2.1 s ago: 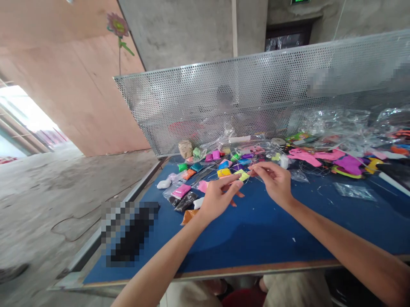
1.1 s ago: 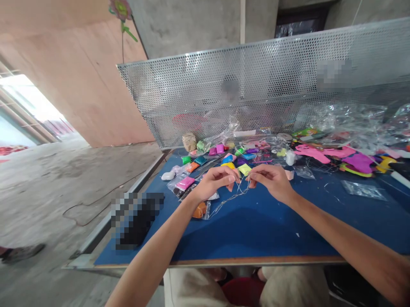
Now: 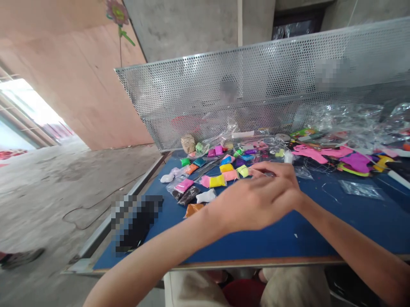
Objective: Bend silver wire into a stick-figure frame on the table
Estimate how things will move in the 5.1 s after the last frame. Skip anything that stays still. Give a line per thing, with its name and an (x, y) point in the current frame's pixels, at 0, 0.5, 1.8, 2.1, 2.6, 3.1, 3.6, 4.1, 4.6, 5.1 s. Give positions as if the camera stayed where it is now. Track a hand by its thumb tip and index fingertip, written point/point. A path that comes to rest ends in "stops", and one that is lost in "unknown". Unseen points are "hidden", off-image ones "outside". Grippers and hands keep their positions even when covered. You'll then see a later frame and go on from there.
silver wire stick-figure frame: (239, 193) (249, 180) (238, 184) (233, 188) (232, 190) (233, 183) (246, 164) (242, 177) (243, 178) (246, 177)
left hand: (278, 194)/(283, 204) (231, 198)/(243, 197) (229, 178)/(227, 161) (225, 175)/(227, 179) (223, 178)/(223, 180) (223, 174)/(223, 171) (218, 168)/(220, 166) (228, 173)/(230, 172) (224, 172)/(228, 169) (237, 178)/(241, 184)

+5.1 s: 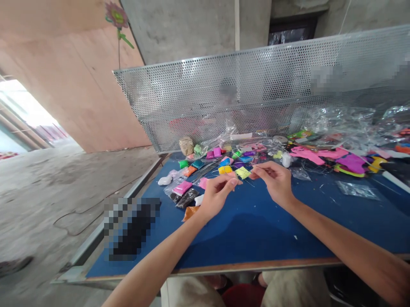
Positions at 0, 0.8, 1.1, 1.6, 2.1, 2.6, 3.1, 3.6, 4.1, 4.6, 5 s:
silver wire stick-figure frame: (245, 178) (245, 175) (243, 178) (241, 182) (243, 195) (245, 214) (244, 213) (252, 227) (242, 215) (246, 220) (257, 234)
left hand: (236, 179)/(240, 186) (232, 182)/(230, 173) (235, 188)/(234, 171) (232, 186)/(232, 182) (236, 185)/(239, 190) (241, 189)/(241, 196) (240, 184)/(238, 190) (229, 173)/(229, 179) (226, 170)/(227, 176) (239, 193)/(234, 190) (234, 194)/(231, 194)
right hand: (255, 170)/(254, 168) (256, 167)/(255, 167) (252, 174)/(251, 174) (251, 178)/(251, 178) (253, 171)/(253, 174) (249, 176)/(250, 180) (249, 177)/(251, 182) (247, 190)/(248, 193) (247, 181)/(245, 184) (246, 183)/(246, 187) (243, 193)/(243, 197)

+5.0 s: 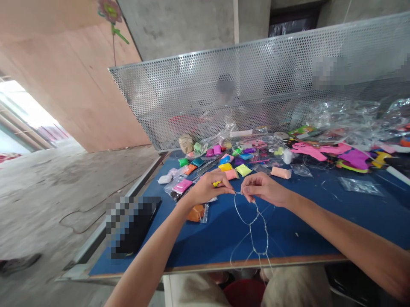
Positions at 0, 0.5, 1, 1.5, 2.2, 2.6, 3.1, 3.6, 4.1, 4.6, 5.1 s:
silver wire stick-figure frame: (258, 232) (265, 239) (259, 230) (248, 211) (248, 216) (249, 215) (248, 213) (249, 213) (252, 217) (257, 228) (252, 228)
left hand: (234, 192)/(231, 192) (237, 198)/(235, 197) (239, 191)/(233, 195) (233, 181)/(233, 174) (228, 170)/(233, 179) (236, 182)/(236, 191) (241, 197)/(237, 186) (237, 184)/(246, 194) (237, 198)/(232, 209) (220, 182)/(216, 190) (232, 175)/(227, 176)
right hand: (243, 191)/(243, 195) (241, 206)/(242, 209) (239, 199)/(241, 202) (243, 178)/(241, 181) (242, 183)/(240, 188) (243, 183)/(241, 188) (244, 180)/(242, 185) (245, 178)/(242, 180) (246, 178)/(243, 180) (242, 188)/(241, 193) (238, 193)/(241, 202)

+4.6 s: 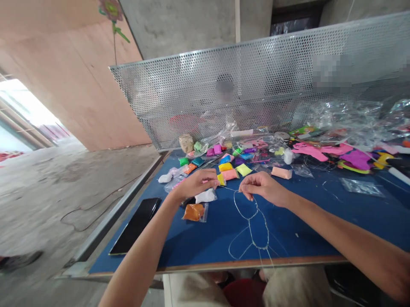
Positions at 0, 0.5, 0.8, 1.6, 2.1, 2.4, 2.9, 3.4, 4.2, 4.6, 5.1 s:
silver wire stick-figure frame: (257, 228) (251, 228) (249, 214) (246, 212) (245, 213) (248, 212) (251, 214) (251, 212) (255, 219) (251, 212) (250, 200)
left hand: (220, 182)/(216, 189) (232, 174)/(227, 176) (246, 198)/(242, 198) (237, 182)/(239, 181) (236, 183)/(241, 183) (237, 178)/(241, 178) (244, 185)/(242, 190) (241, 190)/(246, 193) (246, 193)/(244, 201) (241, 185)/(242, 192) (241, 191)/(244, 190)
right hand: (242, 188)/(241, 192) (238, 193)/(241, 202) (242, 180)/(243, 188) (243, 179)/(241, 184) (242, 179)/(246, 189) (245, 177)/(245, 185) (244, 180)/(243, 185) (246, 174)/(246, 181) (243, 180)/(242, 186) (245, 177)/(244, 181) (252, 166)/(251, 172)

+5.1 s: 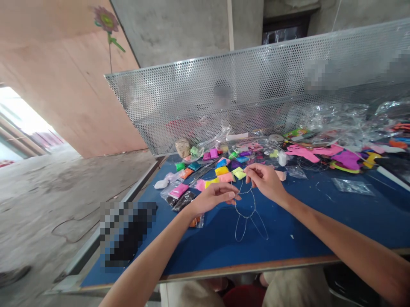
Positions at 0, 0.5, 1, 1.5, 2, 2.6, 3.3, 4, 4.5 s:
silver wire stick-figure frame: (245, 204) (248, 204) (247, 211) (245, 213) (246, 210) (250, 216) (246, 216) (254, 224) (250, 211)
left hand: (236, 195)/(240, 194) (233, 190)/(234, 193) (240, 200)/(239, 204) (238, 197)/(238, 199) (230, 187)/(232, 189) (232, 204)/(232, 207) (234, 193)/(238, 196) (227, 192)/(230, 197) (225, 179)/(225, 181)
right hand: (247, 170)/(246, 176) (246, 172)/(244, 176) (241, 179)/(240, 184) (239, 181)/(238, 186) (243, 176)/(242, 182) (241, 182)/(239, 185) (239, 184)/(237, 186) (234, 192)/(236, 198) (241, 180)/(239, 185)

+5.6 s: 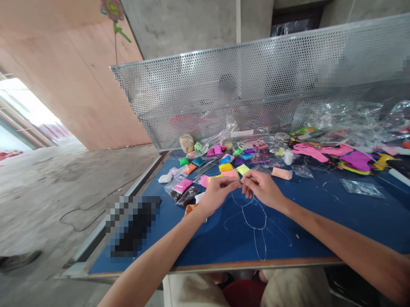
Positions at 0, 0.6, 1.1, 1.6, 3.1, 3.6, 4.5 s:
left hand: (240, 184)/(243, 183) (240, 183)/(242, 180) (239, 183)/(242, 182) (239, 182)/(241, 190) (239, 182)/(242, 189) (240, 182)/(241, 184) (243, 186)/(240, 193)

